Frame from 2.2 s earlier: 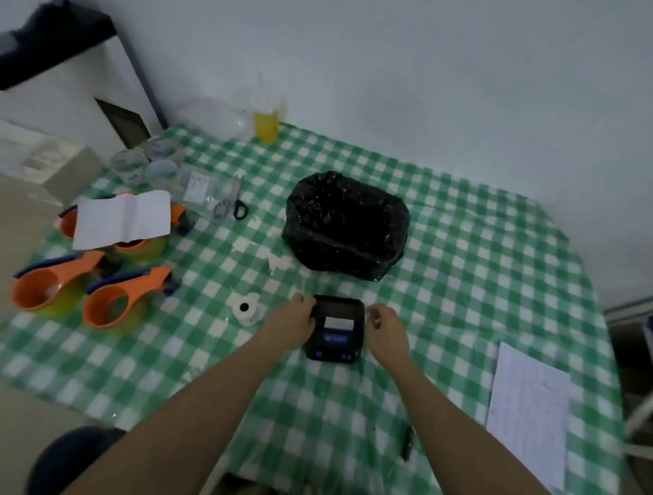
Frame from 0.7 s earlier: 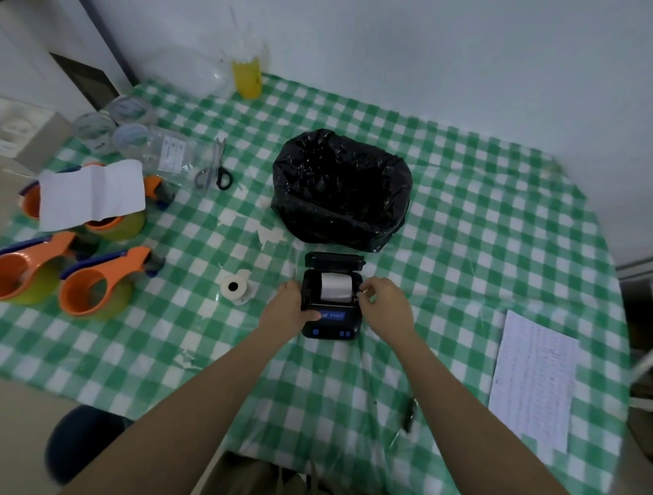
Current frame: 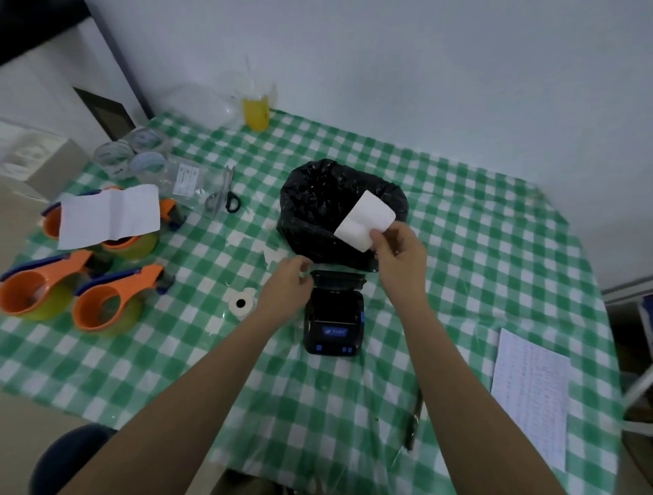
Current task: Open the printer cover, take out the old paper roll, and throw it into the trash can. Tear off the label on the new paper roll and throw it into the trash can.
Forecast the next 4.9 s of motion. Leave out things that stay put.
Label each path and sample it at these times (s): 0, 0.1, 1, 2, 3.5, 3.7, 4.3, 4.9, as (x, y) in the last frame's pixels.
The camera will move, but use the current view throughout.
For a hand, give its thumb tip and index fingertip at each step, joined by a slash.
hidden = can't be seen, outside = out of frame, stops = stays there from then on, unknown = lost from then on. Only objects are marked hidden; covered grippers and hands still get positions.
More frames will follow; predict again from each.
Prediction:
small used paper roll: (365, 220) (366, 197) (322, 211) stops
full white paper roll: (242, 304) (242, 304) (246, 304) (340, 288) (339, 292) (338, 295) stops
left hand: (309, 273)/(310, 260) (309, 262)/(311, 253) (244, 311)/(248, 290) (330, 259)/(333, 279) (341, 252)/(326, 284) (342, 253)/(323, 283) (339, 254)/(323, 283) (338, 257)/(321, 288)
right hand: (374, 230)/(373, 231) (375, 207)/(373, 210) (330, 286)/(318, 281) (344, 273)/(338, 265) (347, 292)/(346, 283) (349, 293)/(346, 291) (346, 283)/(343, 280) (344, 286)/(341, 282)

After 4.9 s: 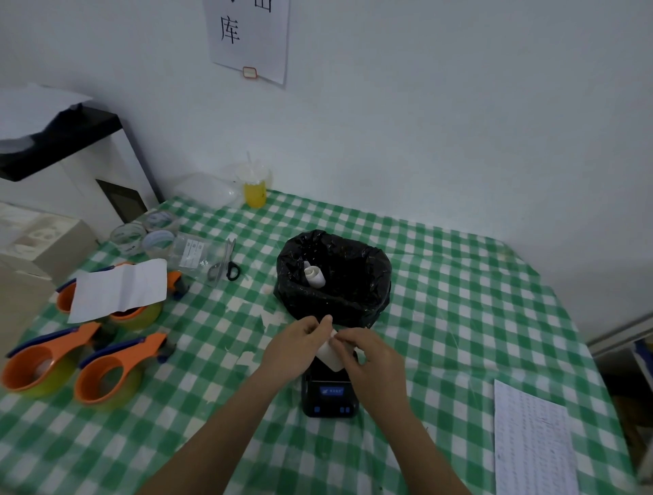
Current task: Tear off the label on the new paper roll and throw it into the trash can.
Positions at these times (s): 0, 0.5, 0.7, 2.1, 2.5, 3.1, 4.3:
full white paper roll: (331, 352) (336, 345) (337, 338) (358, 315) (362, 314) (360, 317) (351, 325)
small red-bordered label: (334, 334) (338, 335) (336, 331) (347, 314) (350, 312) hidden hidden
left hand: (329, 315)/(315, 344) (333, 316)/(327, 339) (332, 313)/(341, 324) (338, 310)/(342, 310) (350, 309)/(350, 300) (345, 310)/(345, 305) (339, 307)/(341, 312)
right hand: (335, 340)/(333, 337) (348, 329)/(341, 318) (347, 332)/(333, 323) (352, 321)/(359, 301) (352, 320)/(357, 299) (358, 319)/(353, 304) (351, 324)/(345, 312)

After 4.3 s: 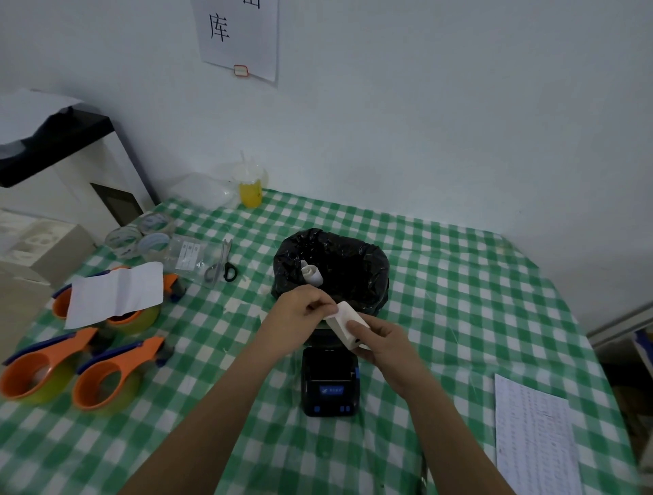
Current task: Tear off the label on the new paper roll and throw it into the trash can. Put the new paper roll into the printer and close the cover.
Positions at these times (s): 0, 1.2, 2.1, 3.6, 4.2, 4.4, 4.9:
full white paper roll: (348, 325) (370, 297) (370, 298) (331, 327) (343, 322) (340, 328) (334, 357)
small red-bordered label: hidden (335, 268) hidden (334, 292) stops
left hand: (335, 306)/(337, 311) (323, 268)/(322, 273) (352, 261)/(352, 274) (322, 327)/(333, 312) (330, 307)/(340, 311) (326, 316)/(338, 314) (314, 326)/(316, 326)
right hand: (348, 323)/(342, 311) (372, 294)/(370, 292) (376, 296)/(372, 289) (359, 321)/(356, 316) (349, 312)/(348, 314) (339, 320)/(341, 320) (336, 357)/(341, 361)

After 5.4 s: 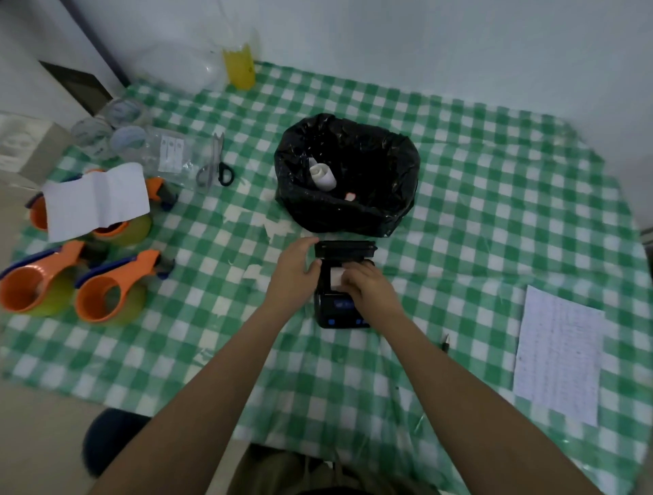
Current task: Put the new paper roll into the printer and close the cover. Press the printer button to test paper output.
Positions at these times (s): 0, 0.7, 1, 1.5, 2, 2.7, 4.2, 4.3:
full white paper roll: (340, 279) (345, 277) (341, 290) (345, 292) stops
left hand: (317, 257)/(316, 236) (321, 262)/(331, 244) (316, 288)/(330, 266) (325, 311)/(330, 284) (340, 308)/(334, 278) (330, 319)/(317, 274) stops
right hand: (341, 282)/(350, 289) (355, 306)/(351, 301) (351, 302)/(352, 301) (373, 299)/(363, 279) (372, 296)/(357, 278) (372, 311)/(379, 288) stops

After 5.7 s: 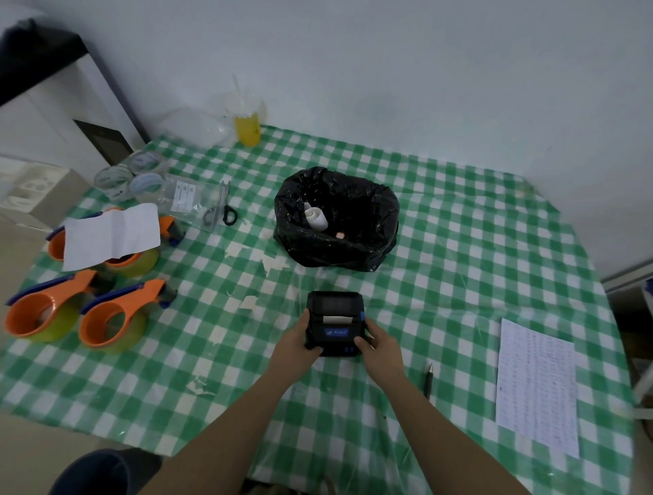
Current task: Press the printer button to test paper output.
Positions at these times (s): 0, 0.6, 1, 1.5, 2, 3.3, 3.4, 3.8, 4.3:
right hand: (358, 339)/(366, 317) (355, 353)/(361, 326) (355, 353)/(362, 326) (355, 350)/(357, 326) (363, 347)/(362, 331) stops

